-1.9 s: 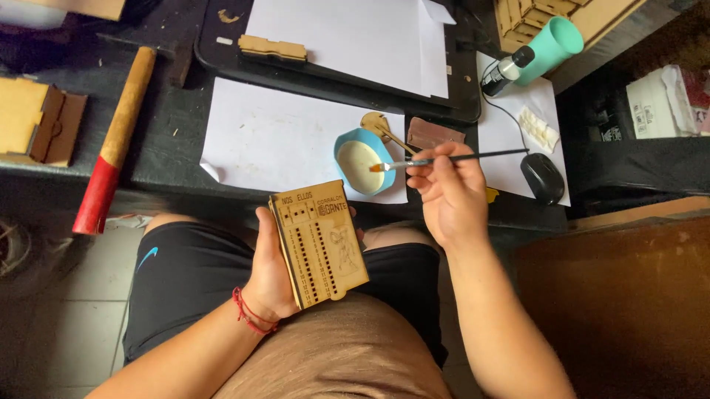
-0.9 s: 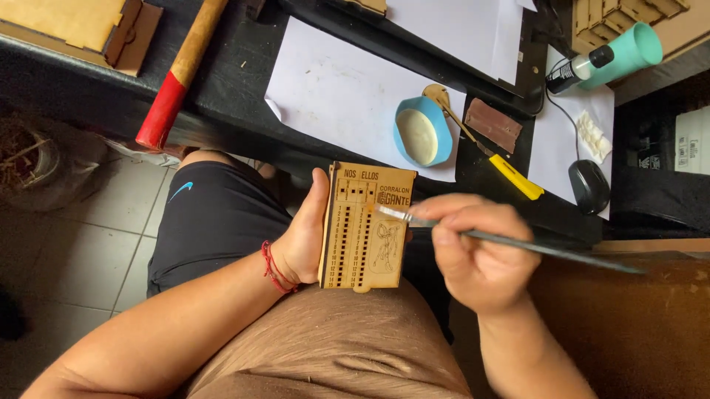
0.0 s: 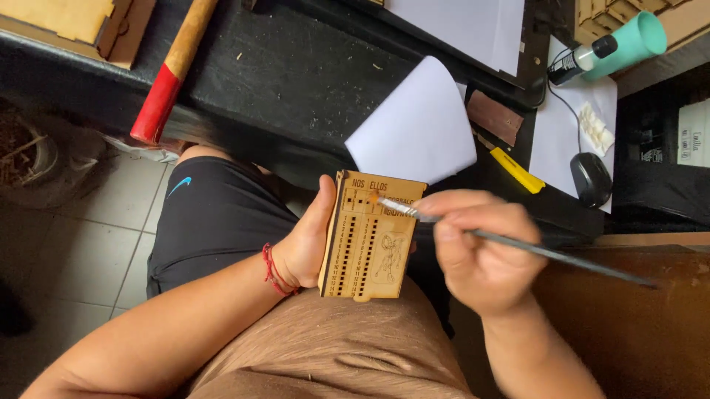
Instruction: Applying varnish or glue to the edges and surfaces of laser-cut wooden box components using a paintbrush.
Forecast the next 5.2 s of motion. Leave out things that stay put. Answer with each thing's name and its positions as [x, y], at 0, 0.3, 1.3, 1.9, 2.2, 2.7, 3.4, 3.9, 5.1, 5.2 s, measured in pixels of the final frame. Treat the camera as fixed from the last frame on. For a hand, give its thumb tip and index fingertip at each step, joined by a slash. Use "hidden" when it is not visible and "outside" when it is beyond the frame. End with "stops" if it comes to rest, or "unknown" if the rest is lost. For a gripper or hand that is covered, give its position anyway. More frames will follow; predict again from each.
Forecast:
engraved wooden scoreboard box: [371, 236] [367, 223] [322, 169] [289, 145] [277, 137] [279, 136] [267, 121] [245, 102] [183, 172] [158, 187]
black-handled paintbrush: [505, 239] [507, 242] [493, 169] [448, 175] [462, 172] [480, 153] [462, 200] [384, 148] [264, 31] [236, 30]
left hand: [327, 177]/[404, 196] [321, 169]/[395, 184] [253, 132]/[345, 106] [213, 113]/[299, 81] [193, 106]/[288, 75] [197, 101]/[293, 75] [187, 83]/[283, 61] [162, 61]/[261, 41] [82, 124]/[226, 116] [50, 144]/[207, 128]
right hand: [436, 226]/[444, 227] [466, 230]/[476, 233] [498, 163]/[497, 166] [462, 172]/[464, 173] [466, 166]/[468, 167] [471, 149]/[470, 150] [487, 171]/[465, 187] [381, 139]/[360, 154] [255, 42]/[225, 22] [226, 42]/[203, 26]

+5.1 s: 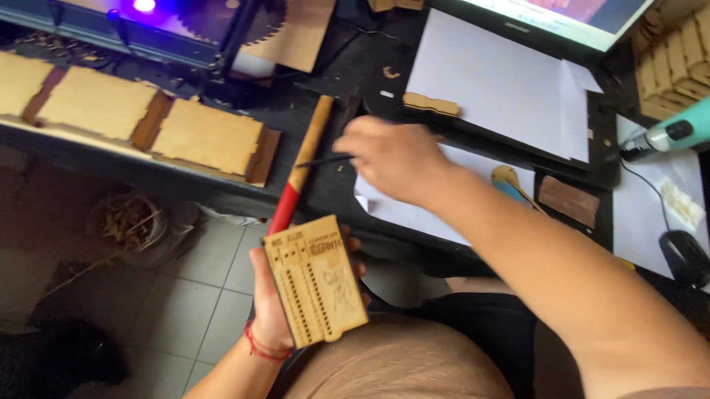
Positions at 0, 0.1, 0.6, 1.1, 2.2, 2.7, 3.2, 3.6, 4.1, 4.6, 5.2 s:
engraved wooden scoreboard box: [315, 282] [297, 295] [290, 306] [291, 305] [296, 312] [374, 298] [456, 278] [456, 274] [448, 287] [448, 298] [450, 314]
black-handled paintbrush: [368, 153] [344, 152] [335, 198] [336, 162] [420, 173] [590, 219] [572, 242] [590, 245] [593, 278] [530, 366] [576, 391]
hammer with red-tipped wooden handle: [303, 166] [303, 166] [309, 167] [335, 159] [353, 154] [320, 153] stops
left hand: [252, 251]/[343, 229] [232, 267]/[328, 238] [225, 281]/[318, 251] [227, 281]/[321, 251] [234, 281]/[330, 260] [325, 263]/[406, 254] [415, 239]/[480, 237] [416, 236]/[476, 231] [401, 245]/[474, 253] [392, 258]/[472, 268] [396, 274]/[474, 276]
right hand: [361, 162]/[338, 149] [336, 162]/[319, 151] [276, 199]/[284, 185] [321, 182]/[326, 188] [365, 178]/[375, 168] [573, 199]/[550, 209] [535, 237]/[533, 230] [550, 244]/[545, 240] [607, 278]/[574, 279] [500, 351]/[498, 339] [528, 371]/[517, 354]

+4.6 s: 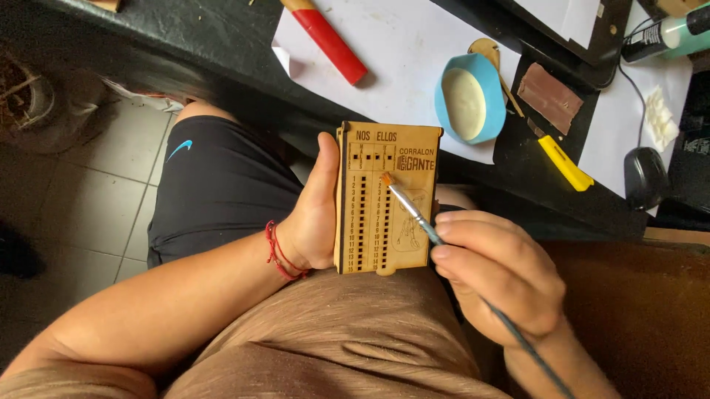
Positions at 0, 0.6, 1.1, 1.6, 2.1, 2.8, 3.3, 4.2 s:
engraved wooden scoreboard box: [387, 198] [387, 218] [384, 216] [387, 222] [394, 236] [392, 258] [393, 255] [378, 217]
black-handled paintbrush: [472, 283] [528, 319] [498, 376] [456, 398] [507, 344] [463, 384] [488, 359] [630, 179]
left hand: [319, 141]/[424, 165] [319, 161]/[425, 174] [321, 156]/[423, 184] [326, 158]/[430, 196] [342, 168]/[444, 200] [357, 186]/[449, 242] [354, 184]/[451, 228] [318, 152]/[409, 175]
right hand: [438, 264]/[439, 249] [471, 292]/[461, 269] [416, 349]/[412, 329] [426, 372]/[411, 358] [462, 294]/[445, 279] [430, 371]/[413, 337] [453, 365]/[429, 335] [648, 156]/[602, 163]

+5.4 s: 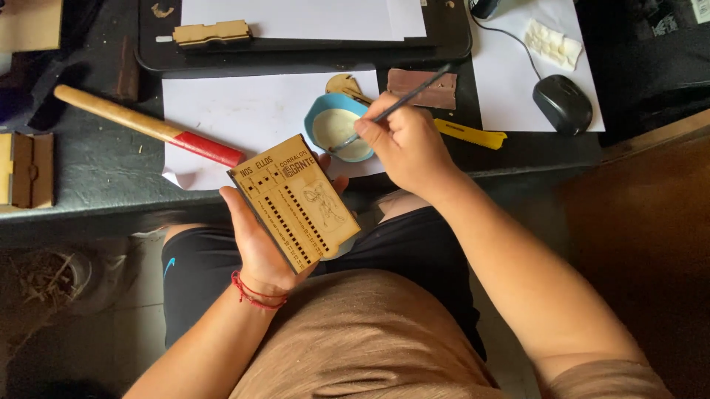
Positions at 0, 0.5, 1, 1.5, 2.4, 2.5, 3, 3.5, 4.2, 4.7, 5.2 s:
engraved wooden scoreboard box: [295, 203] [295, 203] [299, 225] [294, 233] [298, 236] [297, 237] [297, 239] [299, 250] [308, 252] [313, 260] [320, 271]
black-handled paintbrush: [388, 111] [433, 95] [375, 212] [353, 307] [365, 307] [373, 287] [379, 323] [386, 336] [414, 356] [413, 317] [419, 360]
left hand: [223, 190]/[301, 146] [225, 188]/[301, 146] [224, 200]/[323, 176] [214, 212]/[324, 188] [220, 212]/[325, 189] [217, 213]/[327, 193] [218, 214]/[328, 193] [224, 219]/[343, 216] [231, 221]/[345, 214] [237, 221]/[348, 211] [250, 228]/[360, 228]
right hand: [360, 123]/[366, 128] [416, 85]/[410, 98] [332, 225]/[345, 214] [296, 313]/[306, 297] [307, 321]/[315, 308] [311, 307]/[323, 294] [317, 334]/[322, 320] [328, 319]/[337, 301] [343, 353]/[348, 337] [342, 292]/[354, 283] [365, 354]/[373, 343]

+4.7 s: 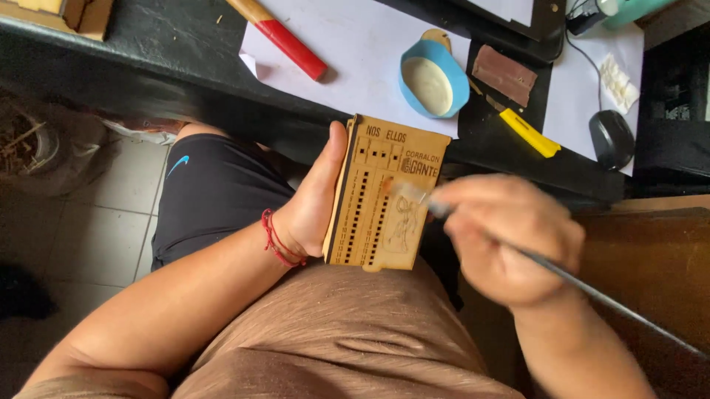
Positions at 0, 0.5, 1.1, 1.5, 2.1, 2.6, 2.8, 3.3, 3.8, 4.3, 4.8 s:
engraved wooden scoreboard box: [385, 194] [389, 207] [387, 204] [384, 215] [384, 208] [382, 209] [387, 212] [389, 220] stops
black-handled paintbrush: [532, 258] [506, 303] [504, 266] [490, 280] [502, 294] [522, 265] [518, 226] [541, 250] [512, 242] [532, 286] [539, 319]
left hand: [331, 127]/[429, 160] [341, 139]/[435, 180] [342, 139]/[428, 173] [349, 148]/[432, 187] [337, 137]/[428, 182] [334, 141]/[428, 185] [336, 141]/[443, 170] [333, 153]/[427, 178] [330, 164]/[435, 178] [330, 156]/[432, 178] [347, 145]/[439, 188]
right hand: [451, 221]/[466, 215] [458, 285]/[443, 283] [436, 237]/[446, 227] [417, 242]/[433, 225] [431, 275]/[440, 277] [472, 256]/[476, 242] [491, 226]/[489, 217] [505, 244]/[504, 233] [493, 224]/[493, 245] [497, 257]/[495, 260] [471, 282]/[503, 281]

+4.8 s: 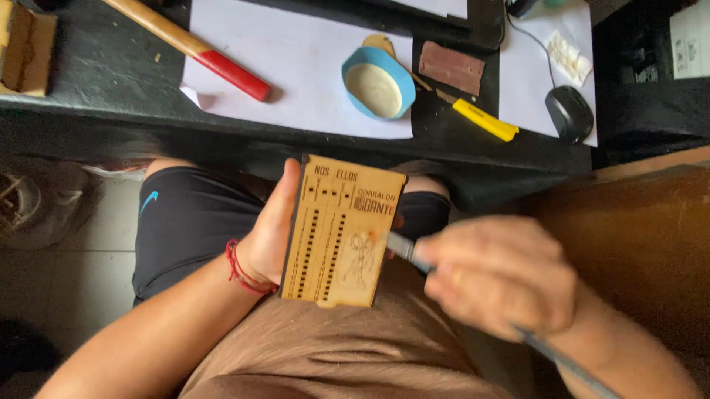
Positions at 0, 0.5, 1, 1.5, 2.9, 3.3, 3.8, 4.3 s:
engraved wooden scoreboard box: [343, 232] [343, 236] [343, 243] [316, 216] [333, 224] [311, 171] [321, 120] [334, 126]
black-handled paintbrush: [488, 310] [508, 283] [540, 272] [467, 326] [496, 175] [499, 98] [449, 94] [465, 84]
left hand: [288, 164]/[393, 191] [295, 168]/[388, 201] [299, 173]/[401, 207] [251, 147]/[371, 163] [279, 170]/[364, 186] [246, 135]/[343, 118] [276, 79]/[337, 81] [287, 78]/[349, 85]
right hand: [422, 283]/[452, 277] [432, 276]/[442, 278] [477, 254]/[475, 241] [487, 339]/[504, 328] [475, 168]/[474, 169] [462, 89]/[455, 82] [411, 87]/[418, 78] [410, 93]/[414, 95]

